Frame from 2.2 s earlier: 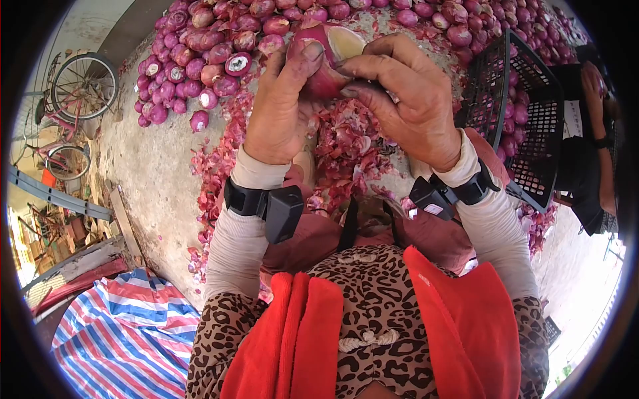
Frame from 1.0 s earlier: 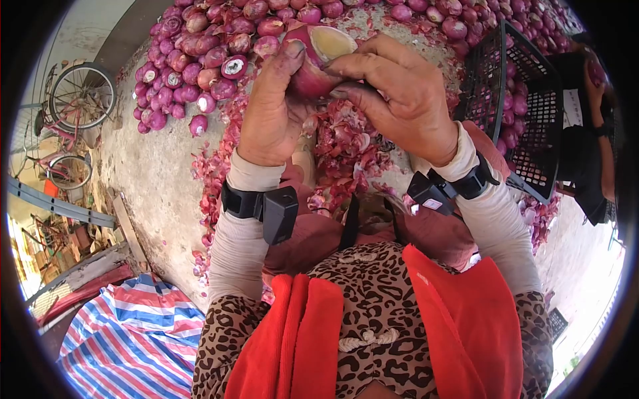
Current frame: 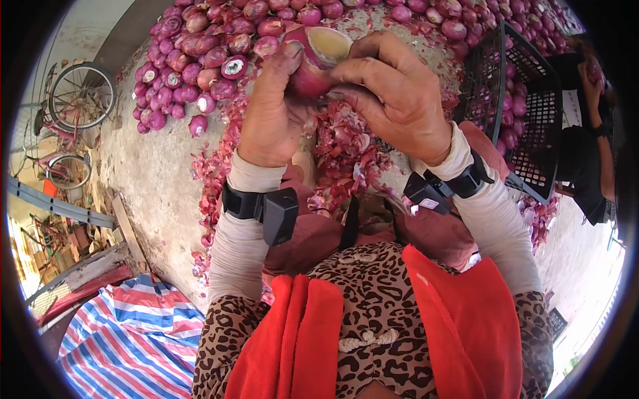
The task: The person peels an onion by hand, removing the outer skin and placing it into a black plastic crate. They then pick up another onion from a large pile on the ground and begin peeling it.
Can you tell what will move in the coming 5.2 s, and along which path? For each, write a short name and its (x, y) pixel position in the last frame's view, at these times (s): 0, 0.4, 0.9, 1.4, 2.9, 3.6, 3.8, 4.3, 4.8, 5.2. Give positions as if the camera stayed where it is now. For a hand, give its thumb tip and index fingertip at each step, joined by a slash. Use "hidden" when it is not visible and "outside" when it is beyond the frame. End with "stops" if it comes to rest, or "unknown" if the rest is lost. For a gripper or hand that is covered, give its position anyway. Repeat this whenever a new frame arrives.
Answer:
red onion with pale cut patch: (316, 62) (314, 57) (336, 60) (370, 40) hidden hidden hidden hidden hidden hidden
left hand: (283, 48)/(313, 41) (261, 47)/(296, 34) (284, 41)/(306, 20) (313, 29)/(328, 16) (471, 142)/(465, 128) (392, 143)/(392, 118) (382, 143)/(383, 116) (383, 146)/(385, 120) unknown
right hand: (350, 88)/(341, 74) (360, 72)/(375, 64) (327, 118)/(361, 12) (399, 54)/(383, 9) (528, 118)/(525, 112) (234, 268)/(225, 242) (277, 243)/(266, 217) (283, 299)/(268, 265) (273, 386)/(249, 350) outside/(256, 365)

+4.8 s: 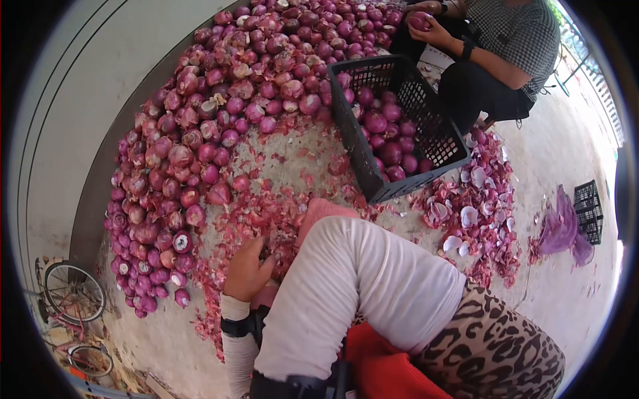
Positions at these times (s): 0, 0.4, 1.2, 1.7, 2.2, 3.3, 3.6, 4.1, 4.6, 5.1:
right hand: (209, 386)/(201, 375) (215, 393)/(205, 381) outside/(197, 393) outside outside outside outside outside outside (170, 336)/(178, 341)

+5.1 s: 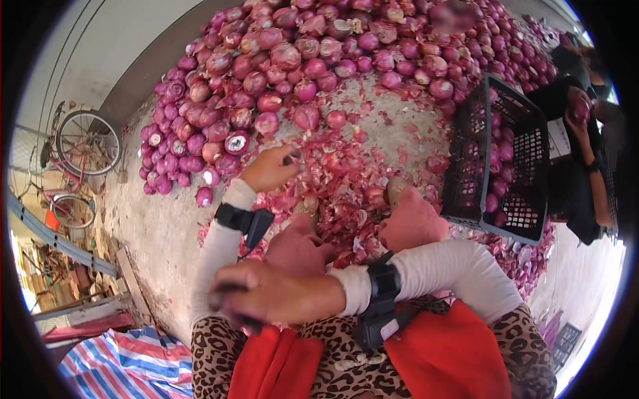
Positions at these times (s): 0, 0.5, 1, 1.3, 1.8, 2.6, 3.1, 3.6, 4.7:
large teardrop-shaped red onion: (307, 117) (307, 117) (307, 117) (307, 118) (322, 147) (335, 135) (330, 136) (318, 132) (329, 136)
left hand: (299, 169)/(298, 158) (301, 152)/(301, 153) (310, 131)/(304, 139) (310, 133)/(309, 140) (309, 146)/(311, 152) (299, 134)/(307, 131) (286, 132)/(294, 137) (295, 137)/(297, 146) (294, 122)/(296, 135)
right hand: (218, 309)/(222, 313) (338, 138)/(340, 140) (336, 157)/(337, 159) (347, 154)/(347, 157) (342, 151)/(341, 139) (361, 117)/(334, 124) (358, 119)/(334, 128) (323, 150)/(321, 112) (352, 123)/(323, 136)

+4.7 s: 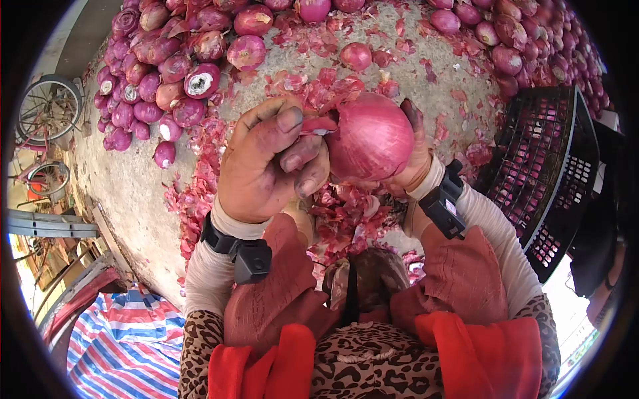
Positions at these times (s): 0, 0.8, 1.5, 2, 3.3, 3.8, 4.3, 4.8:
large teardrop-shaped red onion: (367, 137) (343, 100) (344, 111) (338, 116) (344, 116) (345, 126) (342, 131) (340, 137)
left hand: (280, 106)/(285, 142) (316, 102)/(340, 84) (363, 141)/(339, 85) (361, 142)/(344, 93) (349, 132)/(330, 89) (311, 99)/(342, 101) (319, 106)/(336, 102) (328, 114)/(338, 107)
right hand: (410, 100)/(341, 103) (346, 143)/(369, 52) (365, 123)/(361, 98) (356, 124)/(350, 110) (397, 99)/(397, 84) (368, 146)/(352, 109) (368, 147)/(352, 117) (367, 145)/(352, 123)

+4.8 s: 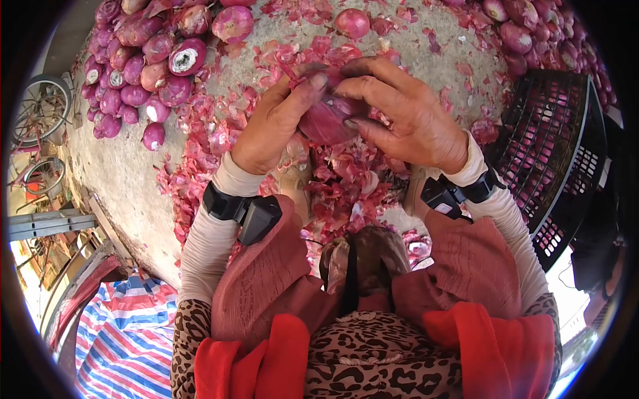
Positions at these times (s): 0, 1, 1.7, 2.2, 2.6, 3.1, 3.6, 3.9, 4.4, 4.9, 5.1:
large teardrop-shaped red onion: (332, 107) (331, 98) (335, 99) (337, 126) (333, 127) (331, 115) (351, 109) (364, 88) stops
left hand: (317, 80)/(330, 74) (319, 79)/(323, 69) (299, 66)/(331, 71) (317, 89)/(343, 90) (319, 92)/(342, 88) (297, 79)/(328, 77) (329, 94)/(335, 77) (326, 84)/(325, 82) (324, 85)/(321, 94) (316, 80)/(316, 86) (315, 81)/(318, 84)
right hand: (363, 116)/(345, 91) (366, 94)/(375, 81) (391, 92)/(380, 62) (373, 143)/(355, 105) (371, 135)/(359, 105) (398, 111)/(389, 96) (365, 145)/(354, 75) (362, 124)/(374, 57) (359, 122)/(376, 52) (358, 121)/(375, 56) (357, 123)/(374, 57)

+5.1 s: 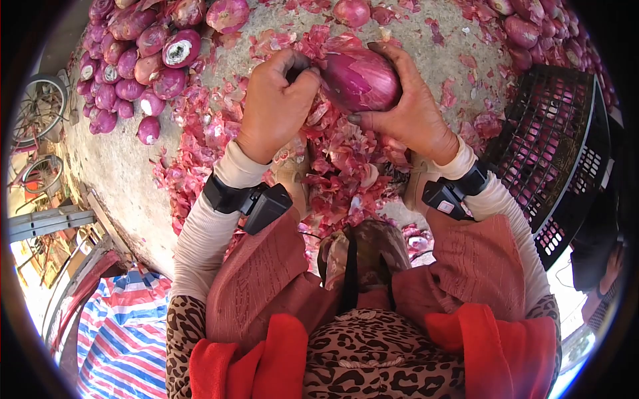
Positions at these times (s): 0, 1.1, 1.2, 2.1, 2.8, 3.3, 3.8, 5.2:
large teardrop-shaped red onion: (360, 80) (369, 74) (373, 70) (373, 72) (378, 66) (372, 84) (368, 84) (330, 120)
left hand: (311, 70)/(314, 73) (312, 84)/(326, 83) (317, 93)/(326, 95) (347, 103)/(343, 84) (328, 113)/(329, 98) (337, 84)/(333, 75) (338, 74)/(343, 73) (321, 77)/(336, 82)
right hand: (357, 114)/(374, 45) (361, 110)/(383, 43) (368, 103)/(387, 42) (392, 91)/(383, 52) (417, 76)/(389, 52) (392, 110)/(379, 50) (377, 116)/(372, 52) (349, 146)/(341, 92)

